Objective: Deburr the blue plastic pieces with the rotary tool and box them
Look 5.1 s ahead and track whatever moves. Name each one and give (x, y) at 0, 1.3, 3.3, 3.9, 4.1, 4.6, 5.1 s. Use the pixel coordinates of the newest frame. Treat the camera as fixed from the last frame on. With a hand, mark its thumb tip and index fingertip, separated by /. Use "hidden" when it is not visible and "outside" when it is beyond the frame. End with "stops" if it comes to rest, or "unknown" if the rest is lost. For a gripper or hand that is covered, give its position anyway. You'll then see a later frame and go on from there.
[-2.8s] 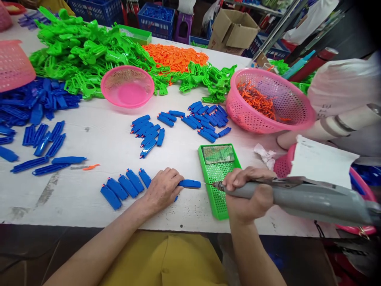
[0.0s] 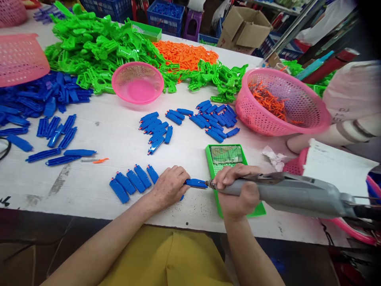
gray rotary tool: (286, 195) (240, 180) hidden (242, 209) (273, 217) (298, 205) (314, 197)
blue plastic piece: (196, 184) (195, 184) (149, 192) hidden hidden hidden hidden
bunch of blue plastic pieces: (133, 182) (133, 182) (85, 216) hidden hidden hidden hidden
bunch of blue plastic pieces: (155, 131) (155, 131) (155, 131) (155, 131) (155, 131) (168, 146) (191, 178)
left hand: (187, 184)/(188, 182) (189, 187)/(187, 183) (141, 198)/(141, 191) (99, 200)/(105, 191) (146, 140)/(141, 126) (178, 143)/(166, 125) (200, 188)/(201, 161)
right hand: (248, 181)/(240, 176) (215, 172)/(214, 173) unknown

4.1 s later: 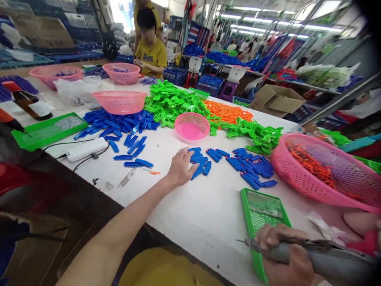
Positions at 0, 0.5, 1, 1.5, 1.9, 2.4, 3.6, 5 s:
gray rotary tool: (330, 261) (362, 271) outside outside outside outside outside outside
bunch of blue plastic pieces: (199, 162) (204, 175) (224, 213) (226, 202) stops
blue plastic piece: hidden hidden hidden (234, 225) (236, 227) (234, 233) (230, 239) (231, 236)
left hand: (195, 165)/(193, 154) (217, 176)/(207, 158) (235, 228)/(238, 199) (225, 231)/(230, 224) (223, 226)/(230, 222) (217, 235)/(225, 229) (223, 237)/(223, 232) (221, 233)/(224, 230)

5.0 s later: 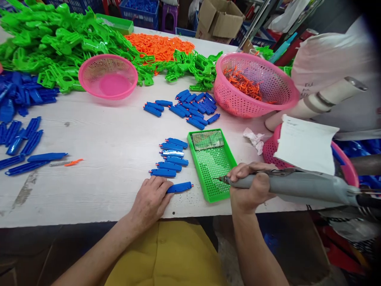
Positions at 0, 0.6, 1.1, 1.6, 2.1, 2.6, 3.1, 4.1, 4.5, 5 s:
gray rotary tool: (292, 184) (293, 183) (295, 181) (244, 203) (221, 200) (241, 200) (308, 196) (304, 199) (256, 188) (239, 181)
blue plastic piece: (179, 188) (179, 187) (179, 187) (179, 189) (180, 189) (178, 190) (169, 202) stops
blue plastic piece: (163, 172) (163, 172) (163, 172) (163, 172) (163, 172) (163, 172) (167, 175) (179, 182) stops
left hand: (171, 190)/(173, 186) (171, 192)/(173, 185) (171, 190)/(173, 186) (173, 191)/(173, 188) (174, 192)/(173, 190) (171, 194)/(170, 192) (158, 178)/(162, 173) (171, 184)/(175, 179) (172, 183)/(172, 181) (173, 184)/(173, 182)
right hand: (261, 173)/(254, 169) (261, 173)/(253, 168) (264, 171)/(255, 169) (224, 201)/(212, 186) (198, 199)/(192, 187) (218, 198)/(208, 187) (270, 181)/(259, 177) (276, 185)/(260, 177) (222, 180)/(215, 173) (209, 176)/(206, 171)

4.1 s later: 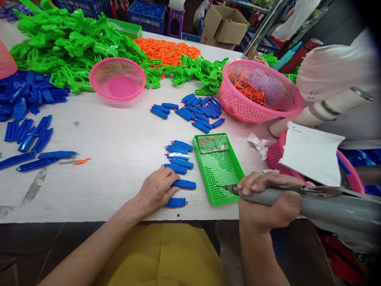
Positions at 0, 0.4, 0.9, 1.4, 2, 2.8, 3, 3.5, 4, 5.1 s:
gray rotary tool: (313, 205) (266, 193) (249, 186) (294, 199) (303, 194) (273, 196) (245, 190) (227, 180) (222, 181) (302, 192)
blue plastic piece: (184, 184) (185, 185) (185, 185) (184, 184) (183, 184) (185, 184) (183, 185) (182, 186) (181, 185) (179, 199)
blue plastic piece: (176, 168) (176, 168) (176, 168) (176, 168) (176, 168) (176, 168) (176, 168) (176, 168) (176, 168) (188, 180)
right hand: (284, 191)/(267, 182) (231, 184)/(224, 177) (218, 180)/(214, 174) (265, 186)/(249, 177) (268, 180)/(261, 176) (250, 186)/(237, 176) (216, 186)/(208, 176) (200, 176)/(197, 171) (189, 176)/(191, 176) (270, 178)/(265, 176)

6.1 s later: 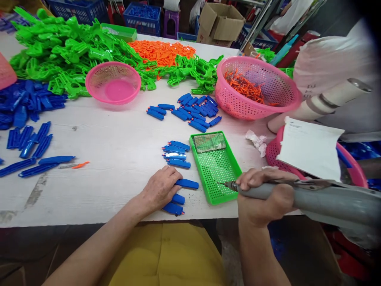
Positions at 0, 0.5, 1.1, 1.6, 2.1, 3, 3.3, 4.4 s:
gray rotary tool: (310, 197) (261, 190) (256, 184) (248, 182) (282, 182) (272, 167) (272, 166) (222, 173)
right hand: (277, 185)/(265, 179) (230, 181)/(224, 175) (224, 176)/(220, 172) (218, 176)/(215, 172) (257, 173)/(243, 167) (244, 156)/(240, 158) (245, 156)/(242, 157) (199, 169)/(197, 165)

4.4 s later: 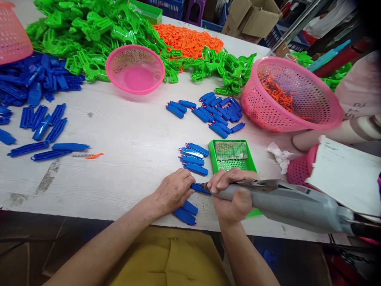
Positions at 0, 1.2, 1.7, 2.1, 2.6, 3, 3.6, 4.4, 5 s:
gray rotary tool: (274, 201) (329, 187) (314, 183) (350, 197) (298, 186) (281, 183) (322, 181) (313, 180) (287, 183)
blue plastic piece: (196, 168) (199, 174) (199, 178) stops
left hand: (191, 189)/(192, 189) (193, 173)/(194, 172) (191, 177)/(196, 173) (192, 178)/(193, 176) (192, 180)/(191, 178) (192, 180)/(191, 178) (192, 178)/(193, 176) (188, 177)/(192, 175) (189, 178)/(190, 177)
right hand: (240, 188)/(233, 181) (293, 172)/(282, 170) (274, 166)/(272, 169) (307, 180)/(290, 173) (261, 173)/(253, 169) (237, 170)/(237, 173) (289, 166)/(280, 165) (280, 164)/(274, 165) (244, 170)/(239, 166)

